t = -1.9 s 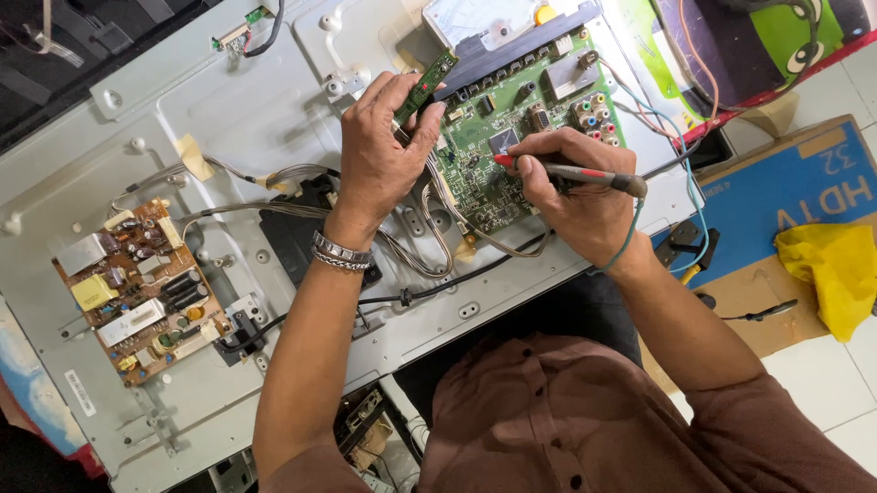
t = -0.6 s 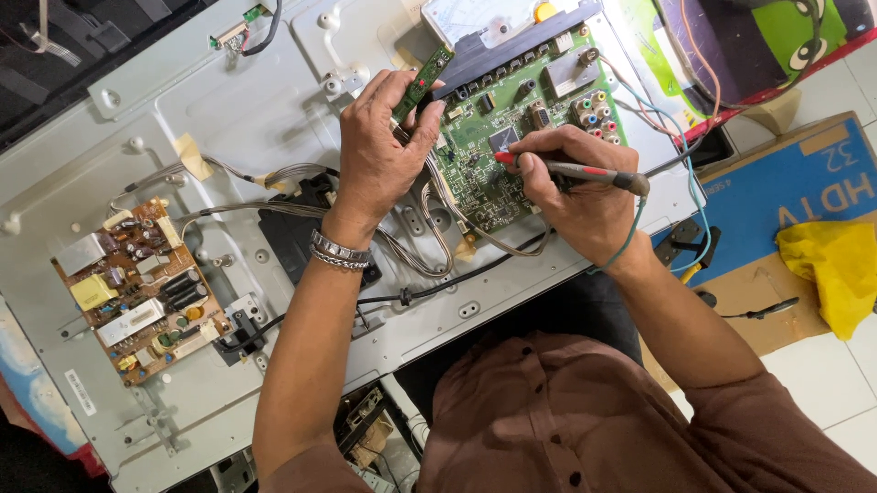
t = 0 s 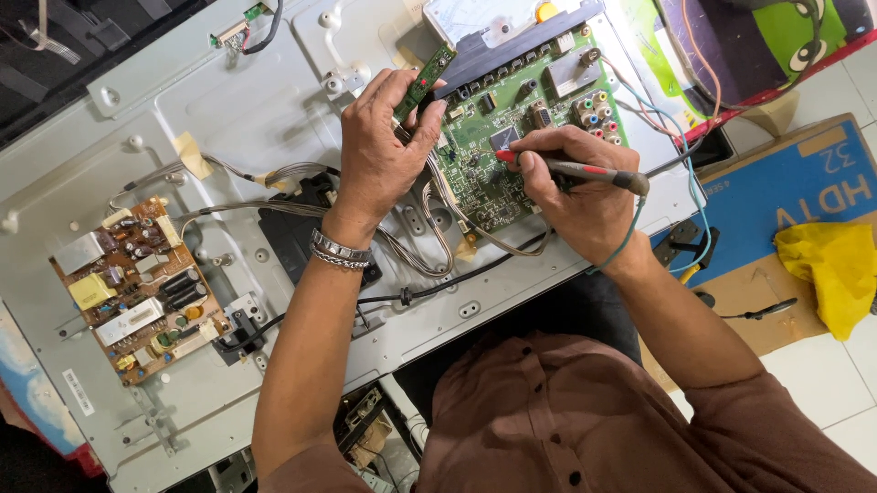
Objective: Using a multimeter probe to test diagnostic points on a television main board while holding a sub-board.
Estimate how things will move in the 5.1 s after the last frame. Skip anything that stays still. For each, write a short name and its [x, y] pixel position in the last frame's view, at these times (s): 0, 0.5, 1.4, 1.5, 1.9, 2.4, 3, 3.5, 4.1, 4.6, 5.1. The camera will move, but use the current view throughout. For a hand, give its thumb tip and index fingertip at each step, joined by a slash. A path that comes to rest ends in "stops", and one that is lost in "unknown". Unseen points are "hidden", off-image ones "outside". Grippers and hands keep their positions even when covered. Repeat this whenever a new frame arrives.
grey multimeter probe with red tip: [574, 170] [594, 170] [618, 121] [618, 116] [614, 117] [614, 115] [612, 110] [644, 103] [572, 172] stops
right hand: [522, 153]/[516, 150] [550, 155]/[550, 137] [568, 145]/[561, 132] [568, 143]/[562, 131] [565, 145]/[561, 131] [568, 143]/[562, 130] [570, 141]/[563, 129] [595, 129]/[588, 113] [521, 161]/[517, 151] stops

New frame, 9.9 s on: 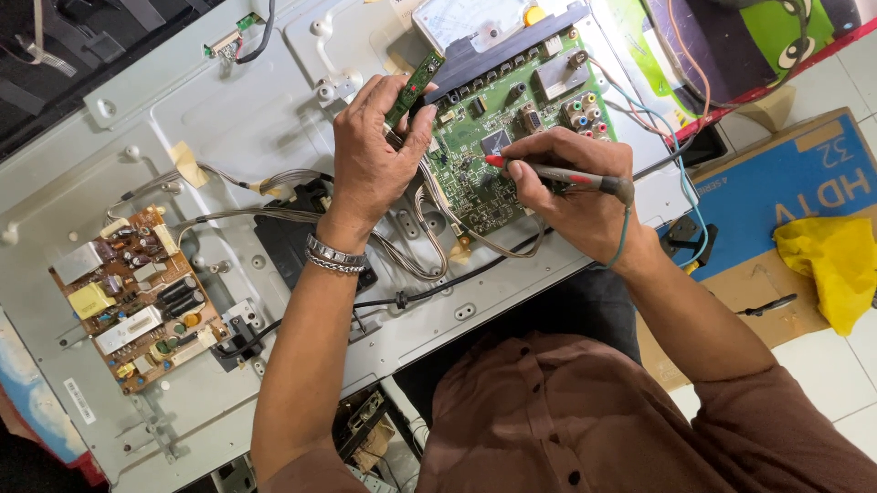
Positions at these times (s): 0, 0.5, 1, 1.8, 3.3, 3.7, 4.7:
grey multimeter probe with red tip: [560, 174] [559, 175] [562, 174] [559, 174] [552, 202] [544, 210] [543, 205]
right hand: [512, 166]/[506, 156] [512, 174]/[507, 156] [511, 166]/[507, 155] [510, 165]/[507, 155] [509, 183]/[510, 163] [495, 193]/[493, 183] [493, 188]/[488, 178]

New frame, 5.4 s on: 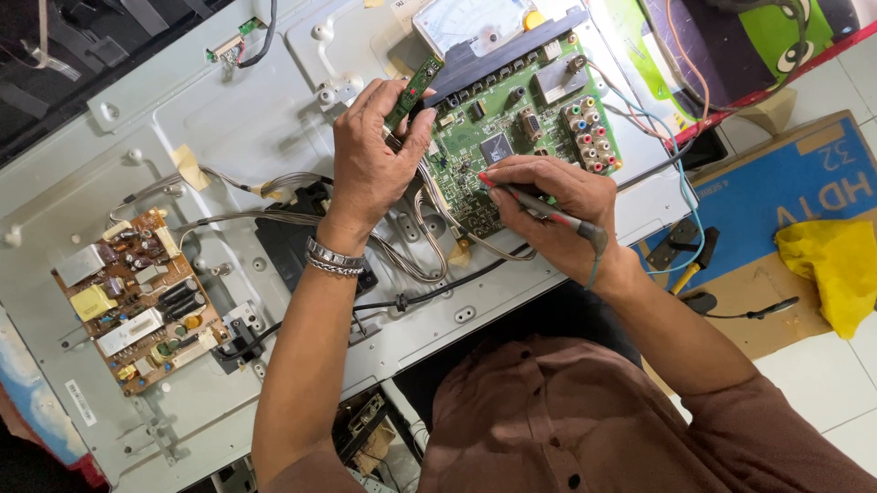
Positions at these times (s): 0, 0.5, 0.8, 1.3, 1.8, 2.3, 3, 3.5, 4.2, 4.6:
grey multimeter probe with red tip: [541, 208] [540, 209] [541, 211] [532, 207] [533, 207] [611, 190] [605, 136] [592, 126] [591, 124] [606, 119]
right hand: [492, 190]/[487, 181] [491, 192]/[489, 182] [492, 196]/[488, 184] [485, 192]/[482, 180] [485, 190]/[482, 180] [563, 167]/[569, 145] [556, 143]/[556, 114] [540, 146]/[534, 119] [542, 146]/[534, 120] [554, 141]/[550, 113]

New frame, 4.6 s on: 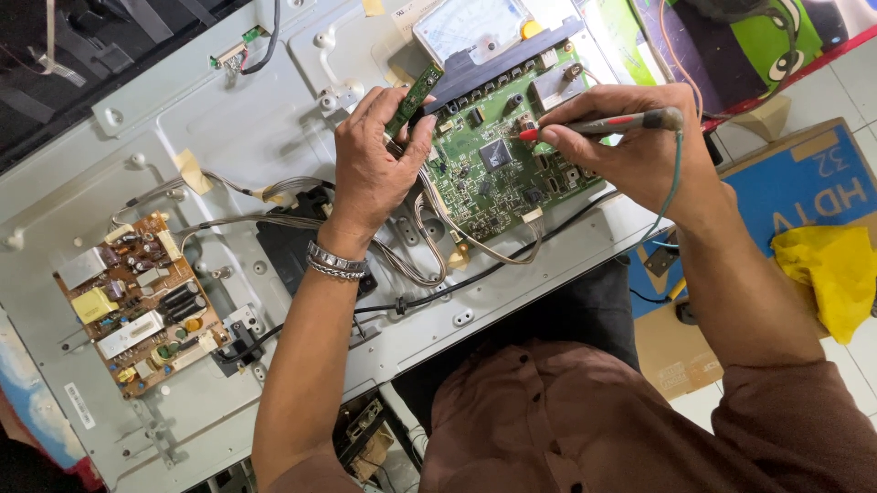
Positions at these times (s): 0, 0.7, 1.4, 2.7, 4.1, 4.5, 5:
grey multimeter probe with red tip: [602, 126] [598, 166] [554, 194] stops
right hand: [551, 147]/[546, 120] [546, 158]/[544, 135] [510, 178]/[502, 166] stops

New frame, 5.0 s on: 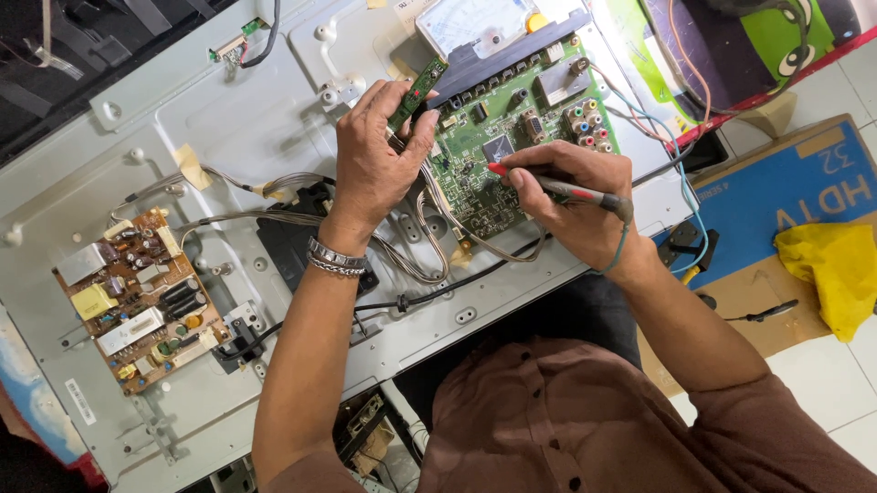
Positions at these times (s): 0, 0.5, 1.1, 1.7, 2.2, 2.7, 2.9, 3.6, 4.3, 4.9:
grey multimeter probe with red tip: [560, 189] [555, 174] [558, 184] [561, 192] [552, 143] stops
right hand: [512, 173]/[504, 164] [509, 165]/[503, 152] [513, 170]/[506, 165] [516, 175]/[506, 168] [501, 130]/[493, 116] [499, 131]/[496, 119] [501, 129]/[496, 121] stops

